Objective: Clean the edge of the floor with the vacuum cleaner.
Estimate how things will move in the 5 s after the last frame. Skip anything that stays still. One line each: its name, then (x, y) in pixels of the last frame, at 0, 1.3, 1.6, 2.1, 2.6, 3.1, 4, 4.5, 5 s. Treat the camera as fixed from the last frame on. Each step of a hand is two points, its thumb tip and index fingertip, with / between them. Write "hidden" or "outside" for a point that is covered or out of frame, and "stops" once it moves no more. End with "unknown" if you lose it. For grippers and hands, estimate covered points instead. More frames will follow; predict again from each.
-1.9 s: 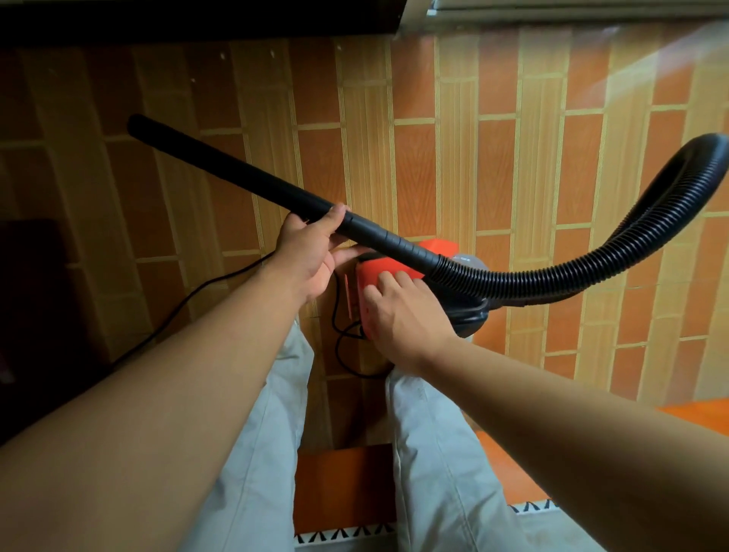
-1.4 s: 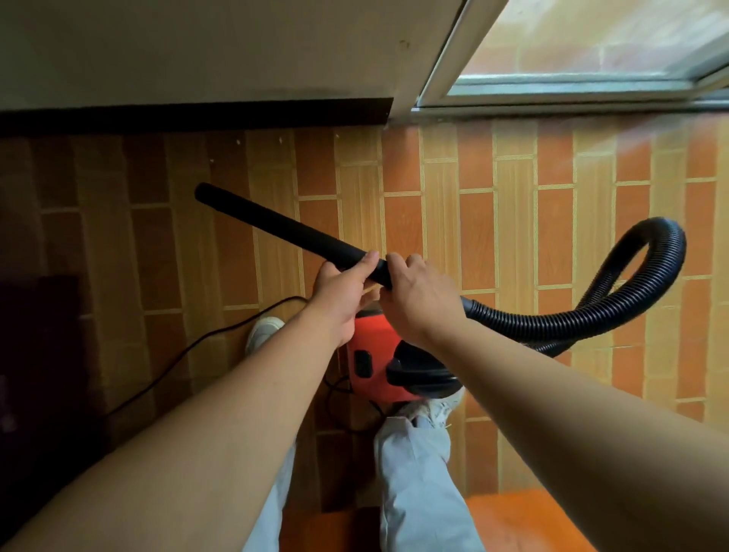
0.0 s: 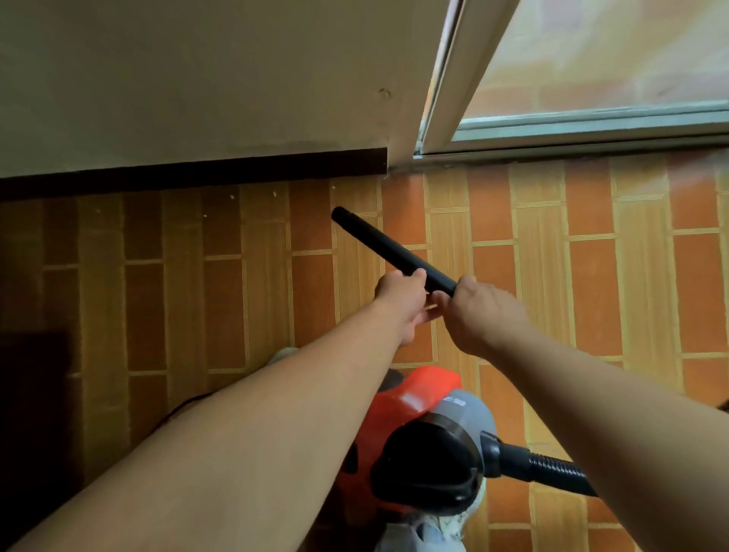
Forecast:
black vacuum wand with hose: (408, 262) (380, 234) (386, 233) (428, 231) (431, 228) (435, 223) (339, 241) (296, 226) (298, 228)
left hand: (421, 275)/(422, 276) (398, 256)/(375, 237) (406, 258)/(382, 239) (447, 260)/(423, 238) (454, 258)/(426, 223) (445, 251)/(431, 218) (346, 255)/(339, 238) (301, 238)/(296, 223) (301, 243)/(298, 227)
right hand: (438, 287)/(465, 300) (407, 271)/(414, 265) (414, 273)/(421, 267) (447, 272)/(460, 271) (449, 266)/(463, 267) (451, 268)/(460, 262) (364, 274)/(368, 265) (327, 256)/(332, 250) (330, 261)/(334, 252)

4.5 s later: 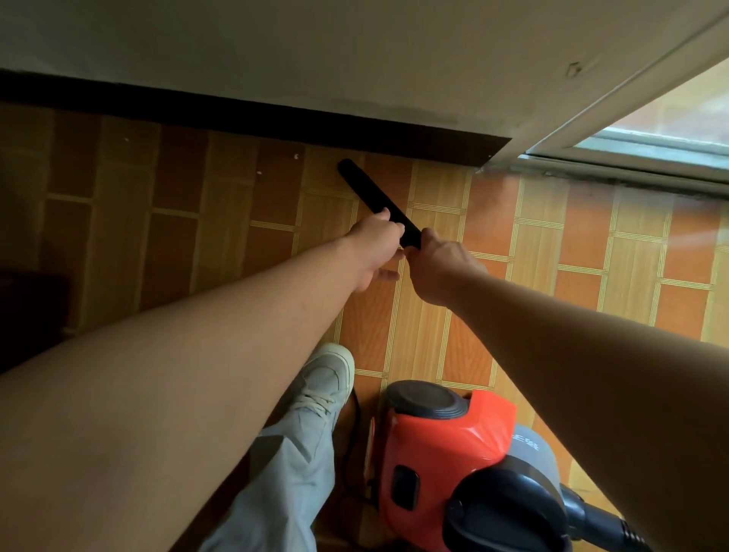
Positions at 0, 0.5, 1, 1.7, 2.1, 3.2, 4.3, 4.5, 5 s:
black vacuum wand with hose: (390, 212) (392, 215) (343, 214) (343, 201) (406, 216) (298, 228) (328, 202) stops
left hand: (399, 228)/(387, 208) (399, 234)/(389, 213) (348, 233)/(338, 210) (350, 221)/(341, 198) (409, 240)/(402, 216) (309, 246)/(302, 225) (332, 225)/(335, 205) (333, 226)/(336, 206) (326, 223)/(331, 206)
right hand: (421, 255)/(424, 248) (423, 261)/(425, 251) (372, 263)/(372, 248) (372, 242)/(380, 235) (429, 267)/(436, 250) (332, 274)/(337, 255) (352, 259)/(359, 243) (354, 260)/(361, 242) (344, 250)/(352, 240)

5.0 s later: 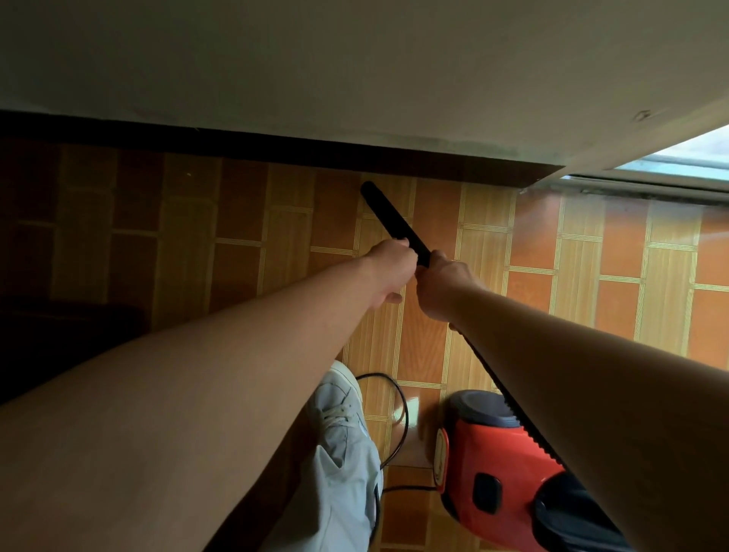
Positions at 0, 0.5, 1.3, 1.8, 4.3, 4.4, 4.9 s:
black vacuum wand with hose: (404, 232) (407, 230) (440, 228) (478, 255) (216, 206) (217, 208) (275, 215)
left hand: (408, 254)/(404, 236) (414, 253)/(410, 235) (447, 251)/(443, 235) (488, 280)/(479, 258) (234, 227)/(232, 218) (234, 227)/(230, 210) (291, 234)/(286, 217)
right hand: (425, 279)/(428, 268) (431, 280)/(436, 264) (459, 280)/(467, 264) (489, 313)/(499, 293) (262, 249)/(269, 235) (265, 251)/(271, 236) (314, 259)/(322, 247)

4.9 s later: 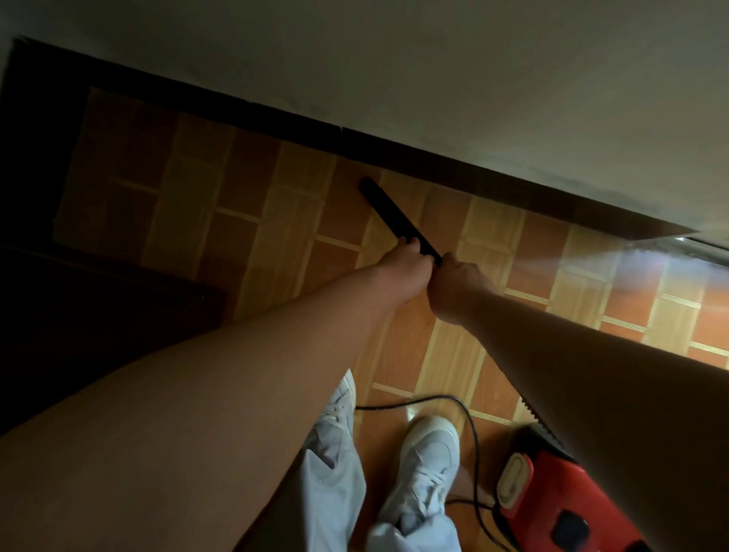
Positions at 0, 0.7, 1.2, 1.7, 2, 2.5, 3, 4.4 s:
black vacuum wand with hose: (408, 230) (443, 244) (353, 228) (318, 223) (295, 198) (247, 177) (213, 161) (424, 246)
left hand: (428, 254)/(413, 233) (462, 269)/(443, 246) (378, 256)/(346, 221) (344, 238)/(304, 219) (337, 221)/(291, 197) (285, 199)/(253, 178) (249, 178)/(220, 165) (463, 270)/(427, 252)
right hand: (443, 283)/(446, 270) (471, 299)/(479, 287) (375, 282)/(379, 272) (370, 263)/(378, 264) (341, 243)/(348, 241) (296, 220)/(309, 219) (274, 213)/(276, 206) (481, 305)/(484, 290)

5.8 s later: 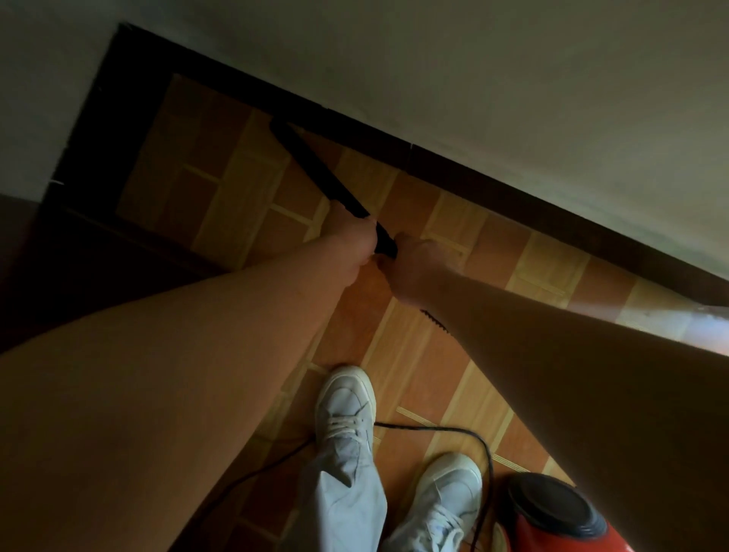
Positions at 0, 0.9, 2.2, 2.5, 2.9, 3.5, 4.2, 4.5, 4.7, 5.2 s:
black vacuum wand with hose: (342, 196) (382, 224) (631, 385) (660, 410) (714, 447) outside outside outside outside outside
left hand: (367, 216)/(351, 204) (409, 248)/(386, 231) (644, 427)/(622, 400) (667, 456)/(646, 425) (720, 496)/(689, 452) outside outside outside outside outside
right hand: (381, 252)/(395, 256) (424, 287)/(436, 291) (675, 489)/(675, 489) (686, 520)/(688, 519) outside outside outside outside outside outside

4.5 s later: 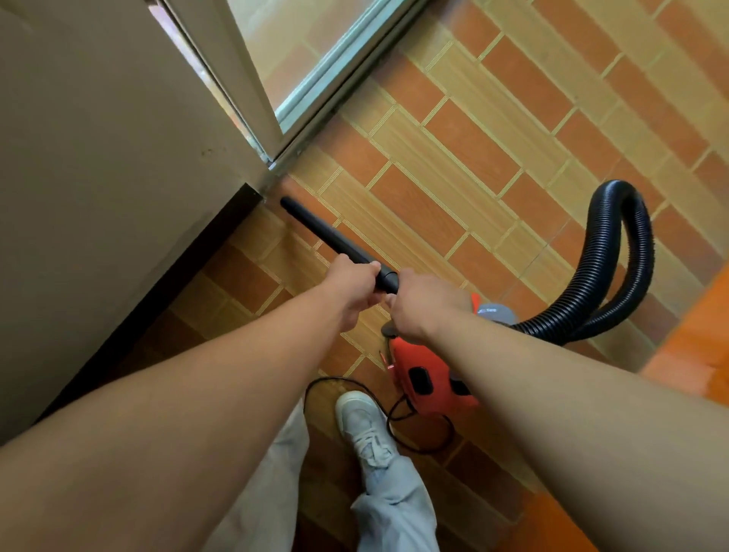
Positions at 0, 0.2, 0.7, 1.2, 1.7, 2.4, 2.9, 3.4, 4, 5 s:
black vacuum wand with hose: (347, 248) (389, 223) (560, 47) outside outside outside outside outside outside outside
left hand: (375, 267)/(363, 260) (417, 250)/(411, 245) (586, 112)/(582, 121) (679, 15)/(666, 34) outside/(681, 14) outside outside outside outside outside
right hand: (392, 298)/(406, 285) (431, 292)/(454, 275) (609, 192)/(637, 186) (688, 84)/(705, 79) (705, 30)/(710, 41) outside outside outside outside outside

